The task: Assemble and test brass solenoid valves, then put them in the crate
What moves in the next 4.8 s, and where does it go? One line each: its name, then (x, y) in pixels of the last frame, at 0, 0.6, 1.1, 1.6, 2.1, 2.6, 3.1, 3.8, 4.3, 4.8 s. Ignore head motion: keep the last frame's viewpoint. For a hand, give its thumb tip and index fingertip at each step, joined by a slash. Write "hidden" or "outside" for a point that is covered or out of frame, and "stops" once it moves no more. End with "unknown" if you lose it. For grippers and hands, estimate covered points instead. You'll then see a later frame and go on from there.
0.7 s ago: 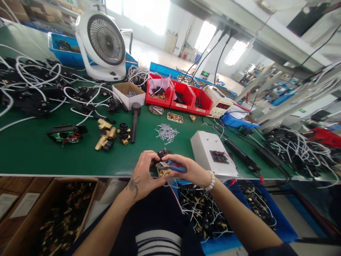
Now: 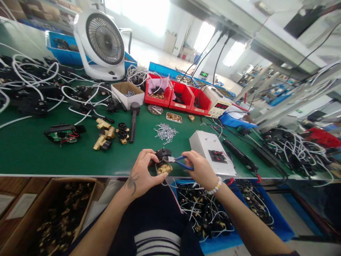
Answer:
blue-handled cutting pliers: (180, 161) (211, 157) (181, 160) (218, 150) (180, 164) (195, 156) (183, 159) (177, 162) (172, 169) (212, 152)
right hand: (187, 160)/(182, 158) (198, 150)/(195, 148) (189, 157)/(184, 156) (203, 149)/(202, 146) (192, 162)/(186, 160) (193, 156)/(189, 152) (192, 157)/(187, 154) (189, 162)/(182, 160) (166, 175)/(159, 159) (195, 151)/(192, 149)

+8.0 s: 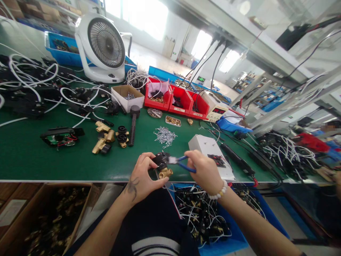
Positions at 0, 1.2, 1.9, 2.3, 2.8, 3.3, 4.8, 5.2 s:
blue-handled cutting pliers: (182, 163) (173, 172) (187, 162) (177, 168) (189, 161) (174, 167) hidden (199, 170)
brass valve with black actuator: (163, 165) (162, 163) (162, 164) (163, 165) (162, 165) (162, 164) (193, 170) (178, 175)
left hand: (164, 176)/(155, 169) (164, 175)/(157, 168) (165, 176)/(157, 169) (165, 176)/(156, 169) (165, 176)/(156, 169) (165, 176)/(155, 170) (184, 179)/(187, 172) (187, 180)/(170, 162)
right hand: (190, 161)/(183, 158) (168, 177)/(159, 164) (188, 159)/(183, 157) (191, 163)/(182, 162) (192, 159)/(186, 156) (185, 165)/(178, 162) (201, 174)/(193, 154) (212, 135)/(213, 129)

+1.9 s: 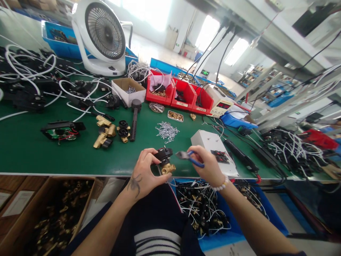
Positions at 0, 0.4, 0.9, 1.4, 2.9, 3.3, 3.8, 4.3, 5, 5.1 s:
blue-handled cutting pliers: (190, 158) (180, 164) (192, 157) (176, 163) hidden (195, 165) stops
brass valve with black actuator: (165, 160) (165, 160) (165, 160) (165, 160) (197, 167) (181, 172) (190, 181) (190, 185) (189, 181) (184, 176)
left hand: (168, 172)/(159, 164) (167, 172)/(158, 165) (167, 171)/(158, 164) (167, 171)/(158, 165) (188, 175)/(191, 168) (191, 177)/(173, 157) (205, 192)/(182, 164) (207, 199)/(180, 166) (194, 175)/(178, 159) (186, 167)/(179, 158)
right hand: (191, 155)/(186, 153) (194, 159)/(185, 158) (196, 155)/(189, 151) (188, 161)/(180, 158) (206, 171)/(197, 150) (217, 130)/(218, 125) (206, 135)/(206, 135) (207, 132)/(207, 135) (208, 130)/(209, 138) (208, 130)/(209, 138)

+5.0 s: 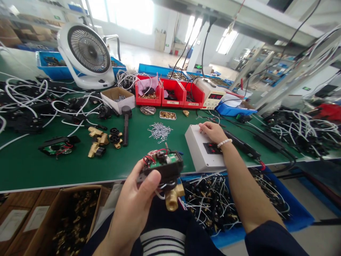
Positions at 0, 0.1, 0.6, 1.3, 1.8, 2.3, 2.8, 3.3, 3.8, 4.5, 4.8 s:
brass valve with black actuator: (165, 174) (163, 171) (164, 170) (164, 170) (163, 170) (163, 169) (159, 173) stops
left hand: (163, 167)/(158, 156) (158, 161)/(161, 155) (152, 159)/(160, 154) (150, 159)/(160, 156) (151, 159)/(160, 156) (151, 158)/(159, 152) (145, 160)/(161, 161) (141, 161)/(158, 160) stops

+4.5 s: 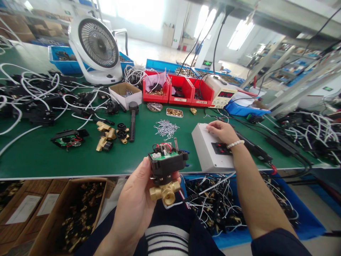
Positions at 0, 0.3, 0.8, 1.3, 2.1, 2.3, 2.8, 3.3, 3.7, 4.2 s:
brass valve with black actuator: (167, 171) (166, 169) (164, 164) (164, 165) (119, 189) (119, 190) (119, 190) (116, 191) (141, 170) (159, 169)
left hand: (149, 156)/(166, 158) (149, 156)/(163, 156) (151, 155)/(164, 150) (149, 156)/(165, 152) (143, 155)/(142, 165) (141, 155)/(142, 168) (135, 160)/(144, 168) (129, 176)/(143, 164) (124, 154)/(147, 151) (163, 167)/(144, 143)
right hand: (206, 127)/(207, 128) (205, 127)/(207, 128) (204, 127)/(207, 128) (205, 127)/(207, 129) (202, 129)/(205, 129) (205, 127)/(206, 128) (207, 127)/(207, 128) (207, 127)/(207, 128) (205, 126)/(207, 129) (241, 114)/(237, 117)

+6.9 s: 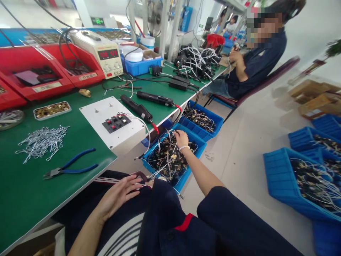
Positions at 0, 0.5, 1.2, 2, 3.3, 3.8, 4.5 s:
left hand: (128, 178)/(136, 176) (129, 177)/(137, 176) (69, 216)/(79, 201) unknown
right hand: (173, 131)/(173, 133) (172, 149)/(172, 149) (113, 181)/(116, 177) (35, 244)/(38, 234) (65, 215)/(78, 185) outside/(41, 213) unknown

